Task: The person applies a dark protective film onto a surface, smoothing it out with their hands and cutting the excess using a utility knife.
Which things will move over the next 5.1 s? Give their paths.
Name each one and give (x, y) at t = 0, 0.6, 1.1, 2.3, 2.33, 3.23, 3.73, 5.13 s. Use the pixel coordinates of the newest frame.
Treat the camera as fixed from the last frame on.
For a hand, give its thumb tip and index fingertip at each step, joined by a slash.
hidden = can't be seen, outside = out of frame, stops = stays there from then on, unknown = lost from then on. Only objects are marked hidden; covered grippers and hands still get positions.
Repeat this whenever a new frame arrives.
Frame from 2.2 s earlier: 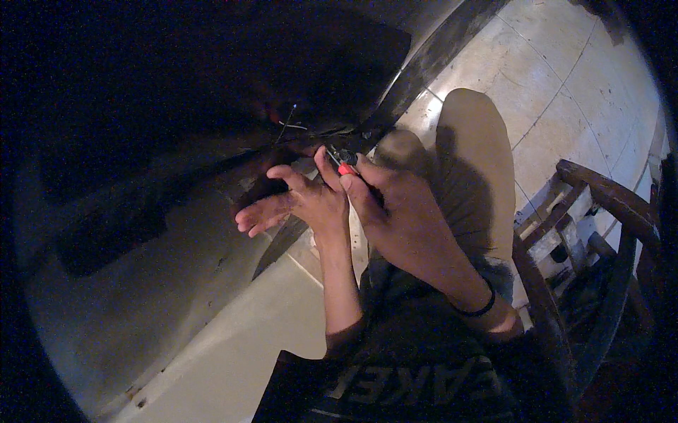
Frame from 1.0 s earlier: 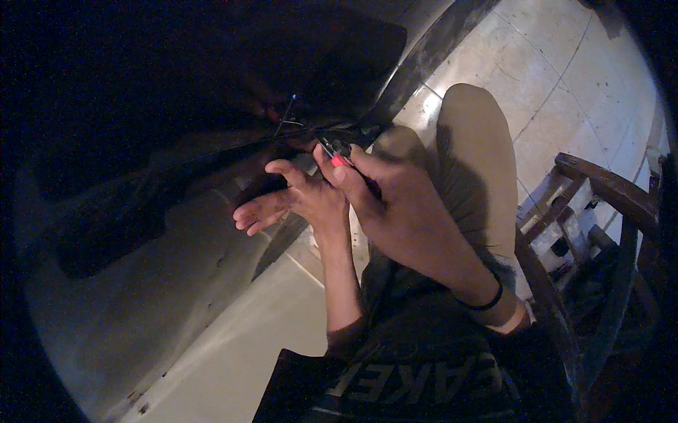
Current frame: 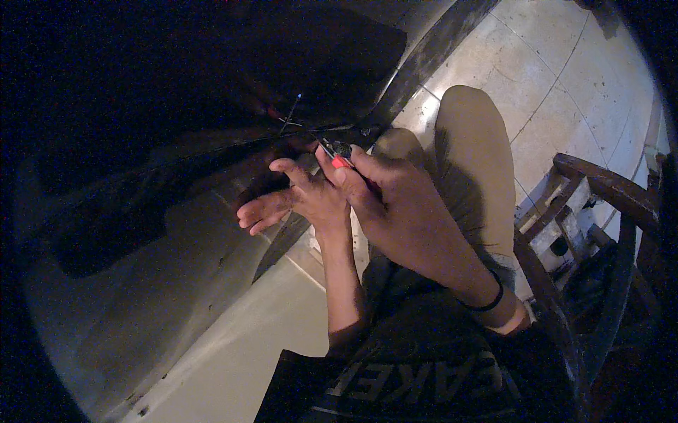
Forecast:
red utility knife: (340, 162) (343, 170) (339, 163) (330, 159) (327, 159) (331, 160) (336, 137) (340, 177)
left hand: (332, 148)/(273, 161) (325, 147)/(268, 162) (329, 153)/(276, 169) (341, 167)/(271, 160) (340, 167)/(271, 159) (335, 150)/(295, 159) (287, 165)/(248, 159) (293, 144)/(259, 163)
right hand: (342, 174)/(353, 170) (346, 181)/(354, 174) (340, 174)/(347, 172) (331, 172)/(340, 159) (330, 173)/(339, 159) (331, 172)/(339, 169) (333, 147)/(345, 151) (345, 190)/(348, 176)

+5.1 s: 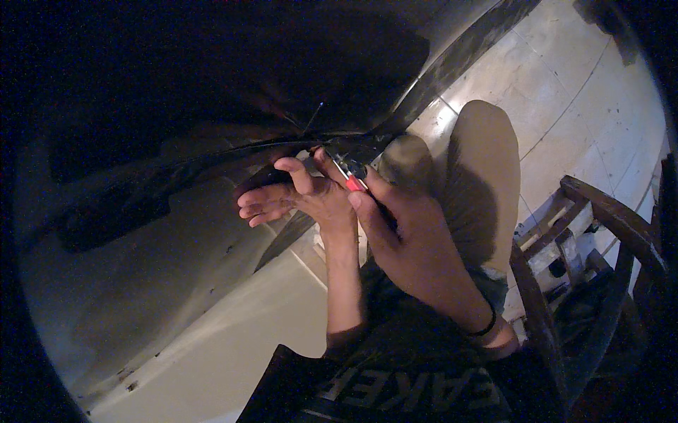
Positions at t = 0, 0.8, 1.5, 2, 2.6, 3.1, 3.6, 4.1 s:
red utility knife: (354, 184) (343, 172) (335, 165) (354, 187) (344, 178) (345, 173) (339, 173) (346, 168)
left hand: (311, 145)/(278, 162) (338, 147)/(287, 156) unknown
right hand: (358, 197)/(362, 184) (349, 181)/(352, 172) (339, 181)/(349, 176) (360, 202)/(364, 195) (348, 191)/(350, 182) (347, 200)/(358, 170) (345, 189)/(352, 187) (349, 182)/(351, 175)

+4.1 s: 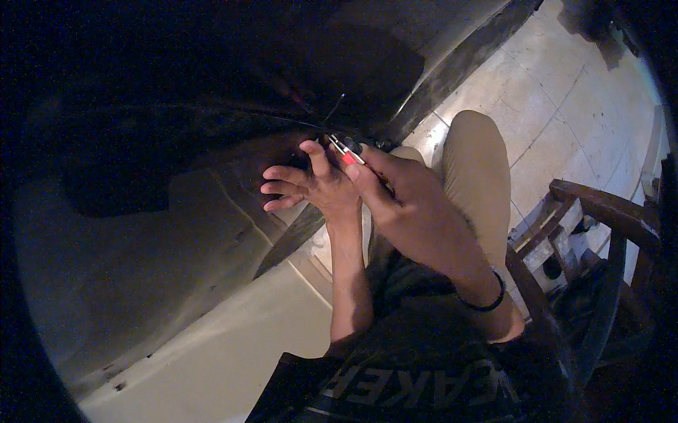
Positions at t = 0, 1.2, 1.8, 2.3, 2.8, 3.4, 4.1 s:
red utility knife: (351, 159) (431, 163) (452, 131) (458, 97) (435, 83) (460, 71) (468, 88)
right hand: (354, 169)/(355, 166) (388, 182)/(394, 181) (414, 133)/(426, 110) (435, 105)/(440, 98) (414, 93)/(421, 88) (440, 84)/(444, 71) (449, 97)/(456, 93)

